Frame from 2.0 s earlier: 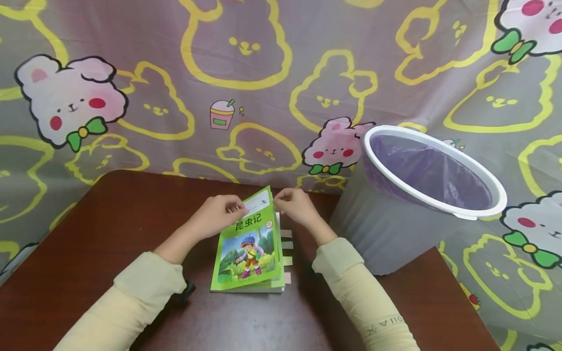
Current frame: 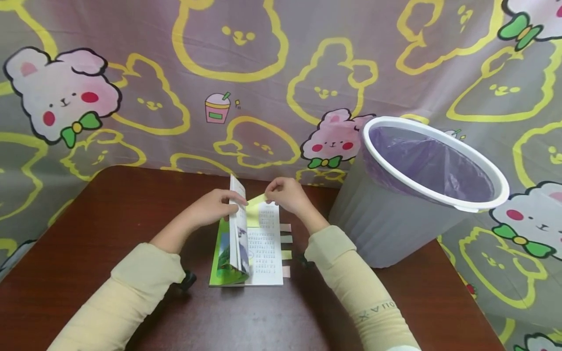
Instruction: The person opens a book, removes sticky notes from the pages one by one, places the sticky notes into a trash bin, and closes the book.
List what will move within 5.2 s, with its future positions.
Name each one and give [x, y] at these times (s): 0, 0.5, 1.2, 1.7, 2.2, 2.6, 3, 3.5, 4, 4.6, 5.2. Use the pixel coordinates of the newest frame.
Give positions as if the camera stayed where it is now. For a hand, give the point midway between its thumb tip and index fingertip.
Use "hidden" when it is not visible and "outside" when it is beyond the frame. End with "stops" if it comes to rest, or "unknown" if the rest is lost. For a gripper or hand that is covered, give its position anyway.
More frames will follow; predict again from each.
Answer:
green paperback book: [247, 242] [244, 240] [226, 240] stops
narrow yellow sticky note strip: [256, 201] [260, 203] [268, 209] [270, 214] [277, 207] [282, 204] [292, 205] [336, 179] [414, 154] [428, 175] hidden
left hand: [241, 205] [224, 210] [195, 220] [200, 222] [208, 222] stops
right hand: [265, 195] [272, 200] [279, 210] [282, 213] [288, 210] [295, 208] [308, 207] [356, 183] [441, 158] [439, 166] [426, 164]

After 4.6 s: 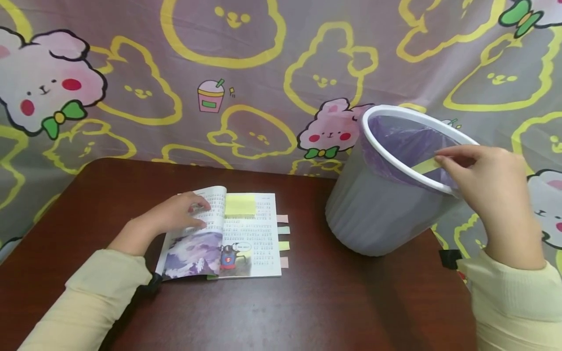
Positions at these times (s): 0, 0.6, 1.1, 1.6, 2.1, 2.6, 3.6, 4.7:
square yellow sticky note: [241, 205] [241, 205] [241, 205] [241, 205] [241, 205] [238, 207] [243, 200] [251, 192]
right hand: [440, 157] [427, 155] [386, 114] [289, 146] [247, 198] [243, 216] [254, 205] [262, 196]

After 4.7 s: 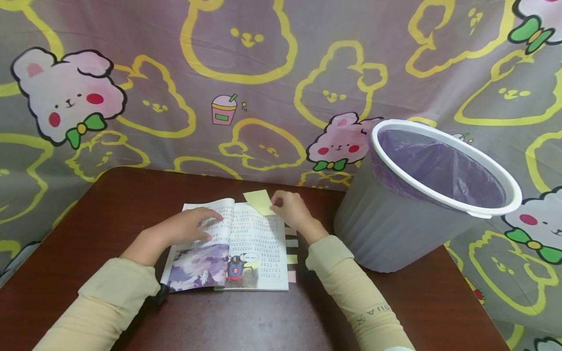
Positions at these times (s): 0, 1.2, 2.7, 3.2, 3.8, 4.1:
square yellow sticky note: [259, 202] [276, 200] [304, 194] [362, 160] [434, 138] [432, 146]
right hand: [270, 206] [288, 203] [325, 205] [386, 174] [459, 155] [454, 161]

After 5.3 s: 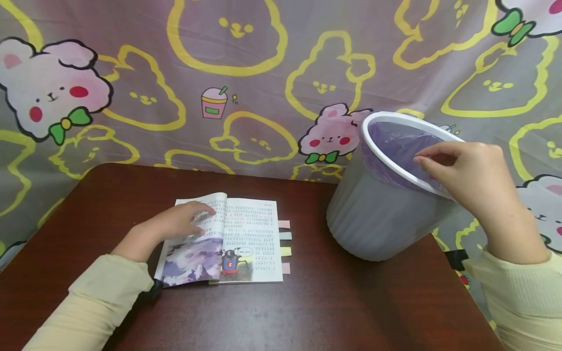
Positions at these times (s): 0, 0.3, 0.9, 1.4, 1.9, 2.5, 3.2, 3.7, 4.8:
narrow pink sticky note strip: [284, 223] [284, 223] [284, 223] [284, 225] [284, 222] [282, 217] [255, 197] [243, 195] [263, 205]
left hand: [209, 225] [209, 225] [216, 222] [219, 227] [221, 232] [230, 216] [243, 207] [237, 212] [210, 212]
right hand: [420, 159] [400, 147] [290, 204] [284, 222] [283, 223] [280, 213] [251, 189] [240, 190] [266, 200]

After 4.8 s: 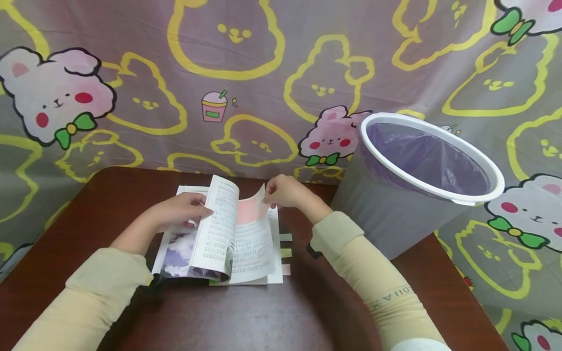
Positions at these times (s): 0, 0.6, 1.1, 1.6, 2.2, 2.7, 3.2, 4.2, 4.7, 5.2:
narrow pink sticky note strip: [263, 207] [271, 221] [272, 224] [271, 225] [271, 224] [273, 221] [284, 219] [419, 147] [430, 170] [420, 173]
left hand: [211, 213] [192, 212] [197, 216] [213, 217] [216, 222] [216, 221] [219, 220] [216, 213] [214, 214] unknown
right hand: [266, 202] [280, 218] [282, 223] [281, 227] [282, 225] [283, 226] [292, 219] [446, 146] [448, 159] [427, 170]

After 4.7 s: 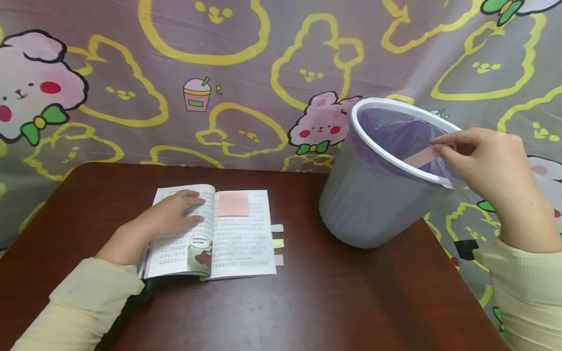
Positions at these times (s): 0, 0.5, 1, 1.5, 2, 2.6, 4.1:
right hand: [439, 146] [419, 157] [417, 157] [411, 118] [358, 102] [265, 156] [243, 210]

